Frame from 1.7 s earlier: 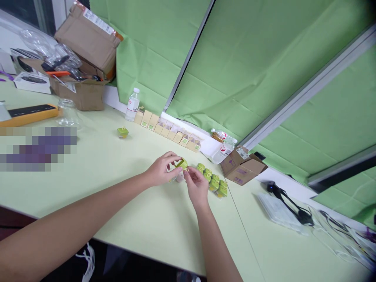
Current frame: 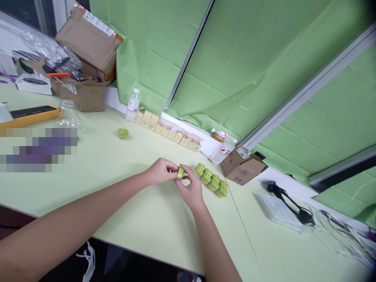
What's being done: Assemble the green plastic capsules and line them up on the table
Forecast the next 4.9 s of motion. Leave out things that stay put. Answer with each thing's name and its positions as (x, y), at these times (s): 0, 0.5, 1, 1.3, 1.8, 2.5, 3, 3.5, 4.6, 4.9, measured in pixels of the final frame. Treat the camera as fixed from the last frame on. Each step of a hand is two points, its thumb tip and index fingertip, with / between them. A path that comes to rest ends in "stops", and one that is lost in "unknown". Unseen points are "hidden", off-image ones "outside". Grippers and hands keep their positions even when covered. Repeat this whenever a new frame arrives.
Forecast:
green plastic capsule lid: (181, 172) (188, 170) (187, 170) (187, 170) (186, 171) (184, 172) (183, 172) (181, 174) (179, 177) (179, 177)
left hand: (177, 174)/(180, 177) (174, 159)/(174, 158) (172, 153)/(169, 154) (173, 153)/(168, 155) (174, 155)/(168, 154) (180, 165)/(179, 165) (181, 170)/(180, 170) (180, 173)/(178, 172) (179, 176)/(178, 178) (180, 175)/(180, 178)
right hand: (178, 179)/(180, 165) (184, 173)/(192, 165) (184, 172)/(189, 175) (185, 172)/(188, 178) (184, 172)/(188, 175) (181, 176)/(186, 168) (179, 176)/(183, 169) (177, 177)/(180, 170) (175, 180)/(178, 171) (175, 180)/(178, 171)

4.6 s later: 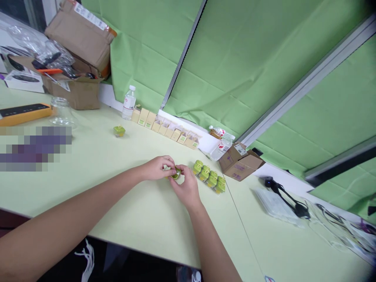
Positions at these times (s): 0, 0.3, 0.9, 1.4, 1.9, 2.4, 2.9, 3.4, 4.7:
green plastic capsule lid: (177, 174) (177, 174) (177, 173) (177, 173) (178, 171) (177, 170) (176, 164) (177, 168) (182, 166)
left hand: (176, 173)/(176, 175) (178, 172)/(177, 175) (178, 172)/(178, 171) (179, 171)/(178, 172) (180, 170)/(180, 170) (180, 170)/(179, 165) (178, 163)/(177, 160) (179, 165)/(178, 162) (177, 173)/(184, 161)
right hand: (173, 178)/(175, 168) (173, 177)/(175, 168) (174, 176)/(176, 167) (174, 177)/(176, 168) (174, 175)/(179, 168) (173, 175)/(178, 167) (177, 174)/(178, 165) (179, 170)/(179, 169) (184, 170)/(182, 168)

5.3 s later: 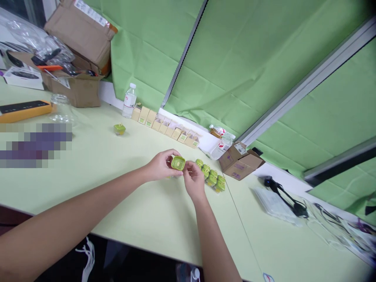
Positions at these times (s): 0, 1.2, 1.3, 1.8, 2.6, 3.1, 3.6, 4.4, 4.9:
left hand: (182, 174)/(180, 160) (170, 169)/(178, 160) (171, 169)/(177, 160) (171, 170)/(177, 161) (169, 167)/(180, 161) (168, 166)/(180, 160) (170, 168)/(181, 160) (173, 171)/(181, 162) (175, 170)/(182, 159)
right hand: (185, 168)/(184, 164) (186, 171)/(183, 165) (186, 171)/(183, 165) (185, 170)/(186, 167) (178, 170)/(182, 164) (178, 170)/(182, 164) (176, 170)/(180, 163) (177, 170)/(179, 165) (179, 168)/(186, 162)

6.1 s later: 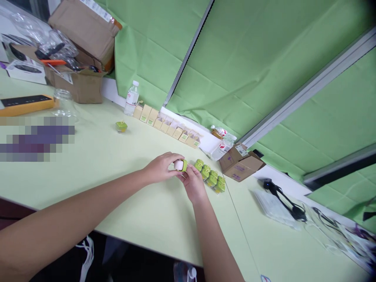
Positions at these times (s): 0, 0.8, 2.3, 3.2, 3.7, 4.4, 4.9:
green plastic capsule lid: (184, 165) (176, 167) (129, 131) stops
clear plastic capsule cup: hidden (171, 169) (128, 135) stops
green plastic capsule lid: (198, 167) (198, 167) (198, 167) (197, 167) (171, 169) (187, 171) (185, 176)
left hand: (180, 172)/(185, 158) (174, 175)/(181, 156) (131, 135)/(128, 126) (165, 161)/(168, 159) (173, 178)/(179, 165) (173, 177)/(179, 162) (178, 174)/(184, 164)
right hand: (187, 164)/(185, 165) (182, 167)/(178, 164) (185, 166)/(182, 166) (198, 169)/(195, 164) (178, 169)/(175, 167) (192, 167)/(193, 166) (188, 166)/(186, 167)

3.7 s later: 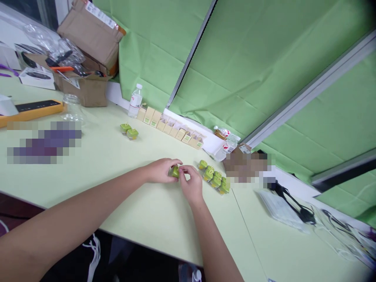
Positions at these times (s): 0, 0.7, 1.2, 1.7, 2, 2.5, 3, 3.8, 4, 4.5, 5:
green plastic capsule lid: (175, 171) (190, 173) (189, 177) (182, 170) (182, 167) (182, 170) (183, 173) (181, 170) (181, 170) (178, 166) (178, 167)
small white capsule insert: hidden (189, 177) (189, 183) (186, 177) (184, 172) hidden hidden (182, 181) (182, 180) (184, 180) (186, 179)
left hand: (177, 180)/(183, 166) (177, 179)/(183, 163) (182, 176)/(187, 165) (184, 173)/(189, 169) (182, 173)/(189, 167) (178, 175)/(191, 172) (180, 178)/(194, 174) (177, 173)/(188, 170) (177, 171)/(186, 168) (179, 167)/(186, 165) (181, 168)/(185, 168)
right hand: (182, 170)/(179, 169) (196, 168)/(196, 168) (191, 167)/(189, 168) (187, 167)/(184, 167) (187, 166)/(184, 167) (180, 171)/(179, 169) (180, 175)/(180, 173) (183, 183)/(178, 172) (183, 184)/(177, 172) (183, 174)/(179, 171) (185, 167)/(183, 173)

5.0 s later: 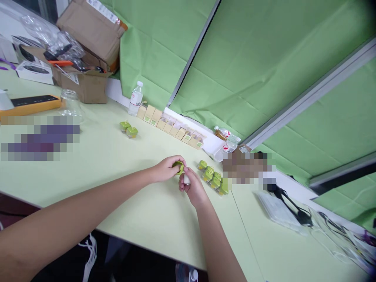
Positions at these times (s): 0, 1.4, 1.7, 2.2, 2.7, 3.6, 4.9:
green plastic capsule lid: (179, 167) (181, 171) (181, 171) (184, 170) (183, 170) (182, 172) (183, 175)
left hand: (181, 168)/(185, 168) (182, 174)/(184, 159) (181, 173)/(185, 162) (181, 169)/(182, 176) (181, 169)/(181, 173) (179, 171)/(179, 176) (181, 176)/(180, 179)
right hand: (185, 168)/(182, 173) (177, 179)/(180, 165) (177, 180)/(180, 165) (177, 177)/(182, 164) (177, 178)/(181, 164) (176, 179)/(181, 164) (180, 183)/(179, 169)

